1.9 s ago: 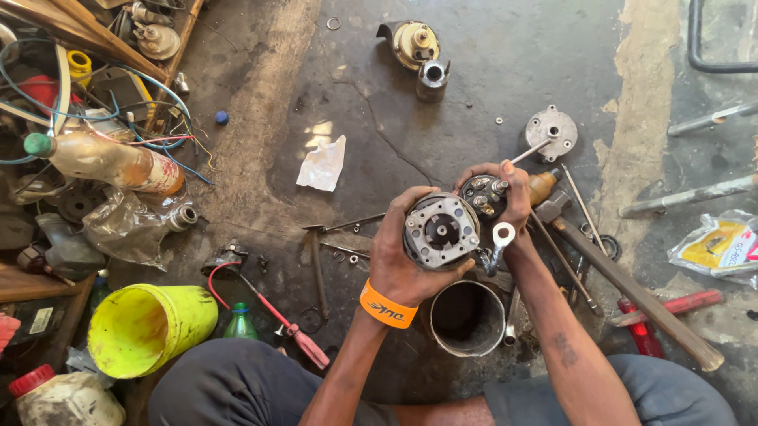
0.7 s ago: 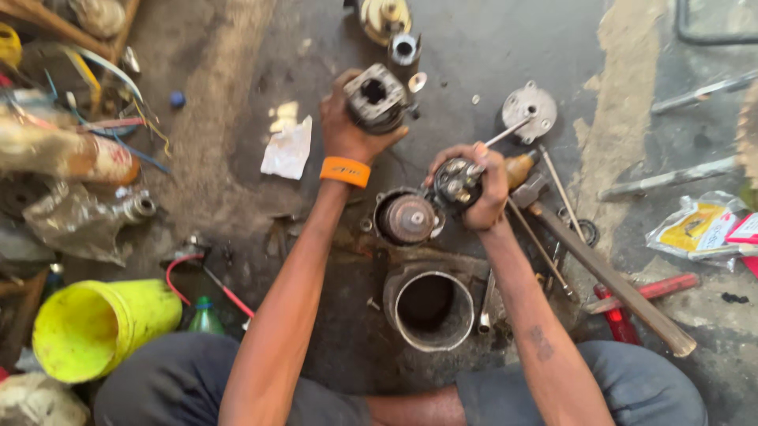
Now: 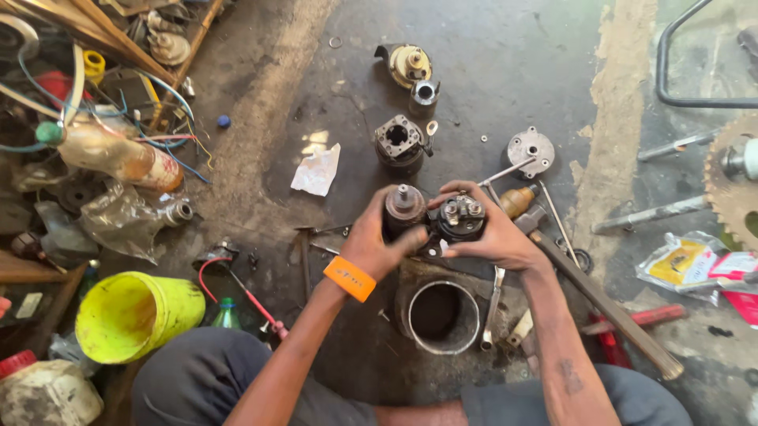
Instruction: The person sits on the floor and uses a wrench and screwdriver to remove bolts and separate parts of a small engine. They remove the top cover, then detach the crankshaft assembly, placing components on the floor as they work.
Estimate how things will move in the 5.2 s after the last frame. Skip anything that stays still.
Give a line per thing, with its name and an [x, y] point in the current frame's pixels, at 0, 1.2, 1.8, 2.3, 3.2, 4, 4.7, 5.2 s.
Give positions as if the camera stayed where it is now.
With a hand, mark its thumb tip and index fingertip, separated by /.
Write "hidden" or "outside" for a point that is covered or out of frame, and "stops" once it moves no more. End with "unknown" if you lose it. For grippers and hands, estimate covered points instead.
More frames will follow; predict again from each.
starter motor body with solenoid: [434, 215] [440, 295] [423, 330] [427, 320] [407, 306] [446, 296] [421, 315] [424, 320]
long offset ring wrench: hidden hidden hidden hidden hidden hidden outside [614, 412]
small silver combination wrench: [493, 308] [493, 308] [493, 308] [486, 294] hidden hidden [487, 286] [487, 286]
left hand: [421, 235]/[400, 186] [463, 246]/[457, 220] [412, 272]/[410, 246] [404, 266]/[411, 233] [407, 273]/[405, 233] [460, 277]/[441, 235] [417, 277]/[401, 242] [425, 293]/[405, 243]
right hand: [439, 243]/[441, 196] [523, 272]/[497, 250] [559, 333]/[539, 322] [484, 309]/[482, 308] [425, 316]/[443, 293] [578, 313]/[601, 308] outside [616, 394]/[575, 399]

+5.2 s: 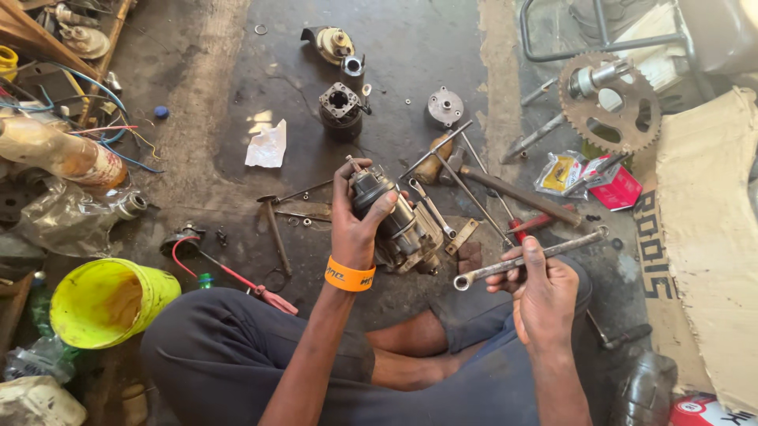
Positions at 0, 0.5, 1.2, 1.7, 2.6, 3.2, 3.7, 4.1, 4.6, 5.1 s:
starter motor body with solenoid: [393, 219] [393, 216] [393, 216] [396, 215] [382, 228] stops
long offset ring wrench: [532, 258] [489, 273] [495, 202] [492, 204] [406, 158] [391, 137] [425, 147] [426, 149] [402, 134] [411, 136]
left hand: [391, 195]/[368, 164] [412, 206]/[343, 150] [434, 240]/[360, 166] [434, 242]/[365, 169] [368, 247]/[365, 235] [365, 250]/[366, 220] [371, 230]/[370, 211] [373, 233]/[374, 216] [374, 238]/[375, 214] [379, 225]/[376, 215]
right hand: [530, 245]/[507, 261] [481, 280]/[474, 252] [486, 223]/[488, 203] [506, 177]/[493, 180] [403, 124]/[391, 136] [382, 111]/[368, 116] [426, 114]/[412, 119] [425, 106]/[414, 121] [403, 96]/[400, 117] [412, 96]/[404, 121]

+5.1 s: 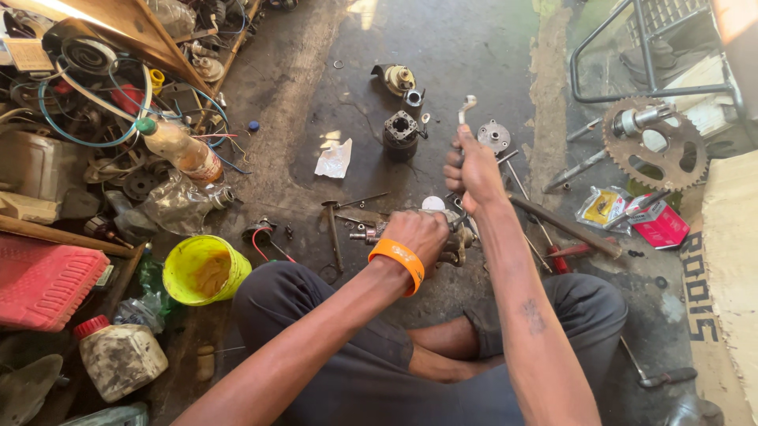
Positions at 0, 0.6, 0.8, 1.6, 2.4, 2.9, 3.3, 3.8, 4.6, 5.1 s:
long offset ring wrench: [463, 161] [475, 165] [479, 165] [520, 189] [441, 186] [468, 161] [565, 226] [496, 186] [484, 180] [514, 187]
left hand: [427, 236]/[425, 227] [429, 243]/[429, 232] [428, 245]/[429, 233] [422, 250]/[420, 229] [423, 260]/[424, 242] [425, 264]/[425, 241] [419, 255]/[419, 233] [428, 262]/[426, 234] [436, 234]/[432, 223] [432, 246]/[428, 221]
right hand: [467, 127]/[459, 148] [483, 126]/[474, 155] [485, 127]/[474, 158] [547, 183]/[516, 202] [430, 160]/[426, 172] [462, 153]/[453, 164] [550, 210]/[530, 221] [486, 172]/[485, 184] [478, 158]/[468, 167] [503, 153]/[503, 193]

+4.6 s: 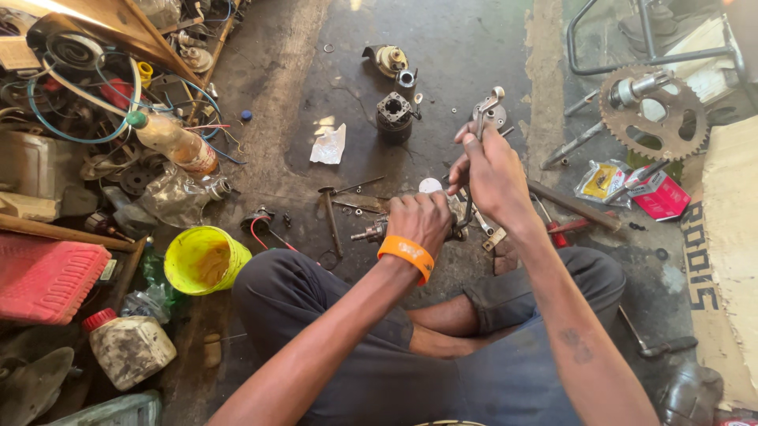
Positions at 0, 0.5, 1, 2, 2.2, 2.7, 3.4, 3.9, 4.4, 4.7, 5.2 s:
long offset ring wrench: [476, 156] [506, 162] [511, 272] [496, 164] [520, 257] [463, 227] [497, 236] [498, 234] stops
left hand: [432, 214]/[427, 203] [429, 226]/[424, 201] [426, 225]/[419, 197] [428, 232]/[422, 203] [429, 235]/[422, 202] [427, 224]/[423, 200] [425, 223]/[422, 204] [423, 225]/[420, 206] [420, 229]/[419, 206] [420, 233]/[418, 207] [422, 225]/[420, 204]
right hand: [470, 135]/[461, 144] [493, 128]/[496, 169] [528, 241]/[505, 265] [486, 131]/[481, 161] [535, 231]/[508, 249] [473, 247]/[460, 227] [460, 223]/[455, 226] [459, 231]/[454, 235] [455, 225]/[453, 236] stops

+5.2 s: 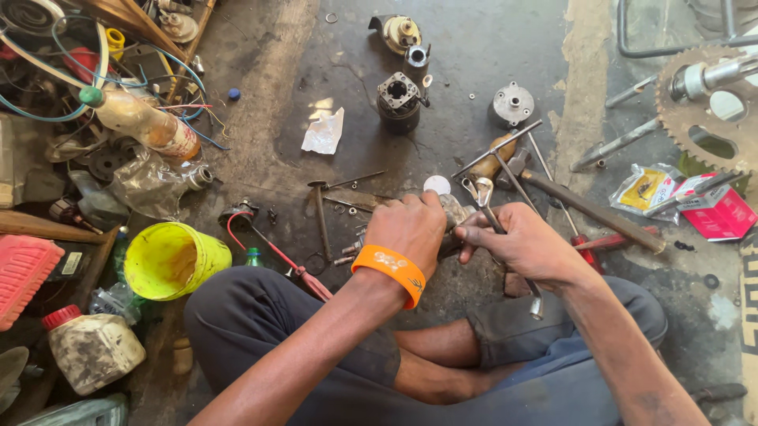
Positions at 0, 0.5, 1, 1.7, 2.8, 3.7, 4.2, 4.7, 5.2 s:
long offset ring wrench: [509, 246] [514, 249] [505, 249] [560, 209] [536, 270] [559, 339] [513, 163] [593, 318] [527, 247]
left hand: [421, 234]/[420, 209] [443, 239]/[436, 199] [439, 249]/[431, 190] [445, 256]/[431, 201] [449, 253]/[435, 204] [449, 254]/[435, 203] [447, 257]/[434, 206] [445, 255]/[432, 205] [458, 256]/[444, 202]
right hand: [460, 237]/[457, 245] [463, 239]/[461, 247] [460, 244]/[455, 247] [532, 189]/[535, 218] [522, 240]/[511, 251] [604, 324]/[557, 309] [495, 120]/[500, 170] [605, 290]/[565, 303] [473, 247]/[469, 241]

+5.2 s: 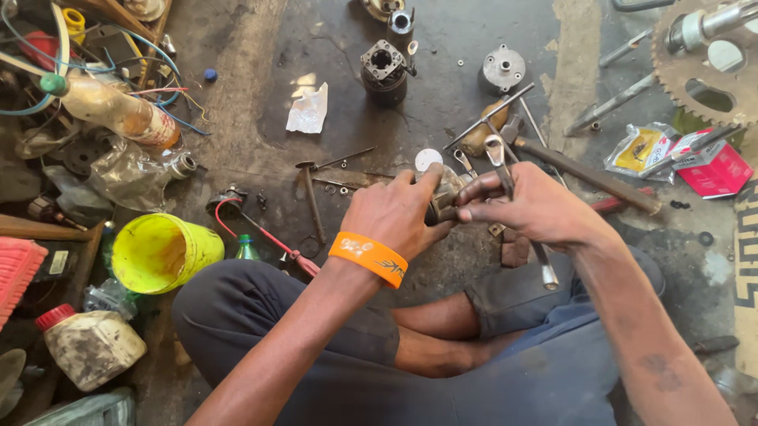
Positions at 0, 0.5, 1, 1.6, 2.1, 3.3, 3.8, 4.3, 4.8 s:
left hand: [452, 226]/[435, 172] [446, 231]/[435, 171] stops
right hand: [467, 216]/[463, 211] [464, 214]/[477, 208] [461, 212]/[482, 209] [453, 219]/[452, 220] [454, 218]/[456, 215] [457, 221]/[461, 216] [458, 222]/[458, 218] [456, 211]/[461, 228] [462, 217]/[463, 221]

